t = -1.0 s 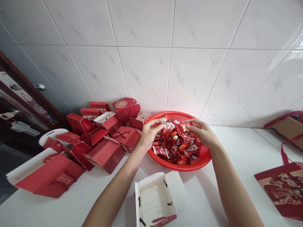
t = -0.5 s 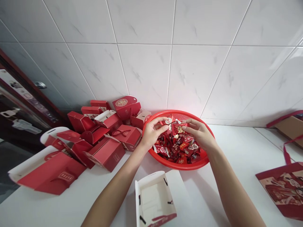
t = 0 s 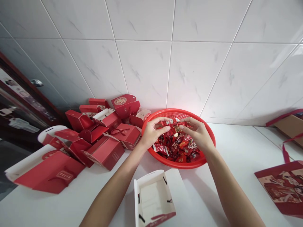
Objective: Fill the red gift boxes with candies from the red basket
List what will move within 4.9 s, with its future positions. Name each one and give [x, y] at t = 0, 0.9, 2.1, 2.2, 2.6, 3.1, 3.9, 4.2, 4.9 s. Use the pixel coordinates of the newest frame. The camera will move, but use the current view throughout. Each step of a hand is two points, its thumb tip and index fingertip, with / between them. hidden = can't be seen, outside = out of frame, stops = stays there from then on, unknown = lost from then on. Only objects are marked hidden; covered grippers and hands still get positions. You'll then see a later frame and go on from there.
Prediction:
bunch of red and gold wrapped candies: [172, 127] [165, 117] [166, 118] [166, 118] [166, 119] [167, 119] [168, 120] [173, 127] [173, 128]
left hand: [172, 129]/[170, 121] [161, 119]/[156, 115] [163, 120]/[157, 116] [163, 120]/[157, 116] [163, 120]/[158, 116] [163, 120]/[158, 116] [164, 122]/[160, 117] [169, 127]/[165, 121] [169, 127]/[166, 122]
right hand: [178, 125]/[178, 123] [190, 145]/[182, 141] [189, 146]/[182, 137] [190, 145]/[183, 137] [194, 134]/[189, 137] [188, 147]/[179, 140] [189, 134]/[182, 132] [187, 136]/[181, 134] [186, 137]/[183, 138]

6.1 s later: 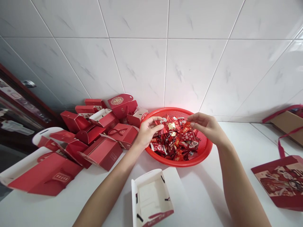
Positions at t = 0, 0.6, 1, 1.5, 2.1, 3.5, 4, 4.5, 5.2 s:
red gift box with cord handles: [152, 197] [152, 197] [152, 197] [152, 197] [152, 197] [156, 212] [154, 207] [155, 203] [160, 204]
bunch of red and gold wrapped candies: [169, 126] [175, 133] [169, 154] [166, 184] [158, 199] [150, 219] [147, 215] [148, 206] [156, 204]
orange-red wrapped candy: hidden hidden [198, 171] [209, 202] [202, 201] outside hidden hidden [202, 219]
left hand: [165, 126]/[161, 120] [168, 130]/[167, 123] [159, 147]/[161, 139] [156, 174]/[162, 166] [148, 185]/[160, 184] [149, 207]/[157, 220] [146, 199]/[150, 216] [147, 194]/[160, 201] [151, 198]/[161, 199]
right hand: [188, 124]/[187, 121] [181, 134]/[181, 131] [179, 163]/[192, 164] [182, 196]/[195, 195] [178, 194]/[190, 195] outside outside outside outside

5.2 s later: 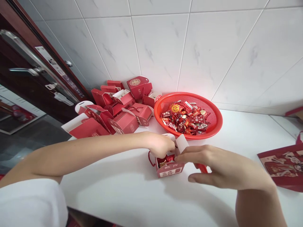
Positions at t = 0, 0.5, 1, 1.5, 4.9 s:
bunch of red and gold wrapped candies: [165, 161] [170, 159] [167, 166] [167, 166] [178, 169]
orange-red wrapped candy: [202, 168] [198, 153] [172, 157] hidden hidden
left hand: [162, 156]/[169, 160] [173, 157]/[174, 160] [180, 181]/[177, 129] [181, 183]/[177, 135] [170, 169]/[170, 172]
right hand: [189, 179]/[174, 170] [198, 162]/[186, 152] [177, 157]/[166, 159] [176, 150]/[169, 153] [195, 157]/[203, 156]

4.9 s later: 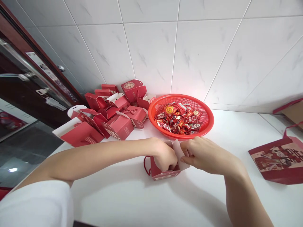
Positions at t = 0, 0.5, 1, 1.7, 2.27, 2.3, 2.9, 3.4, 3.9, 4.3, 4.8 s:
red gift box with cord handles: [165, 165] [167, 161] [166, 161] [169, 163] [173, 158] [173, 158] [176, 159] [176, 161] [175, 161] [174, 160] [173, 162]
bunch of red and gold wrapped candies: [169, 168] [171, 162] [165, 163] [167, 159] [167, 159] [167, 159] [167, 159] [167, 159] hidden hidden hidden
left hand: [164, 170]/[163, 172] [169, 159]/[164, 164] [157, 167]/[174, 150] [170, 182]/[178, 137] [171, 166]/[173, 136] [171, 167]/[173, 136] [172, 166]/[176, 138] [172, 156]/[175, 148] [172, 151]/[178, 146] [177, 159]/[178, 145] [170, 159]/[173, 156]
right hand: [187, 156]/[194, 155] [190, 151]/[195, 152] [193, 158]/[199, 160] [196, 161]/[203, 166] [195, 154]/[202, 160] [195, 154]/[202, 161] [198, 150]/[201, 154] [187, 153]/[187, 161] [188, 160]/[183, 164] [182, 170]/[186, 162] [186, 167]/[186, 169]

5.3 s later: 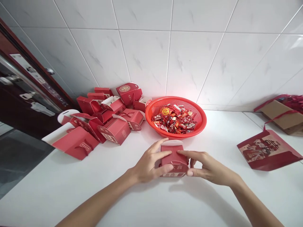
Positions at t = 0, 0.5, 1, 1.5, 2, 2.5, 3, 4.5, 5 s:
red gift box with cord handles: [173, 161] [172, 161] [171, 159] [174, 157] [177, 157] [178, 158] [182, 159] hidden [273, 152]
left hand: [174, 167]/[174, 153] [169, 158]/[171, 149] [169, 158]/[170, 152] [172, 171]/[173, 149] [175, 171]/[174, 149] [177, 170]/[175, 146] [177, 169]/[175, 148] [112, 124]/[115, 123] [75, 133]/[71, 136]
right hand: [183, 173]/[175, 156] [181, 161]/[178, 149] [183, 163]/[176, 153] [188, 159]/[180, 148] [202, 148]/[201, 148] [186, 154]/[186, 144] [179, 167]/[180, 151] unknown

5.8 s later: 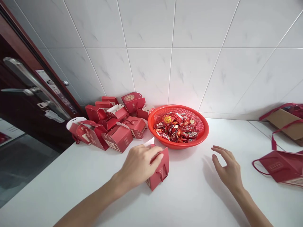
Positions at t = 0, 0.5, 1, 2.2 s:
red gift box with cord handles: [156, 166] [164, 160] [161, 163] [161, 167]
left hand: [159, 151]/[161, 154] [166, 141]/[167, 140] [148, 154]/[158, 160] [157, 159]/[160, 156]
right hand: [215, 154]/[210, 149] [207, 156]/[203, 149] [173, 155]/[174, 160] [179, 147]/[177, 147]

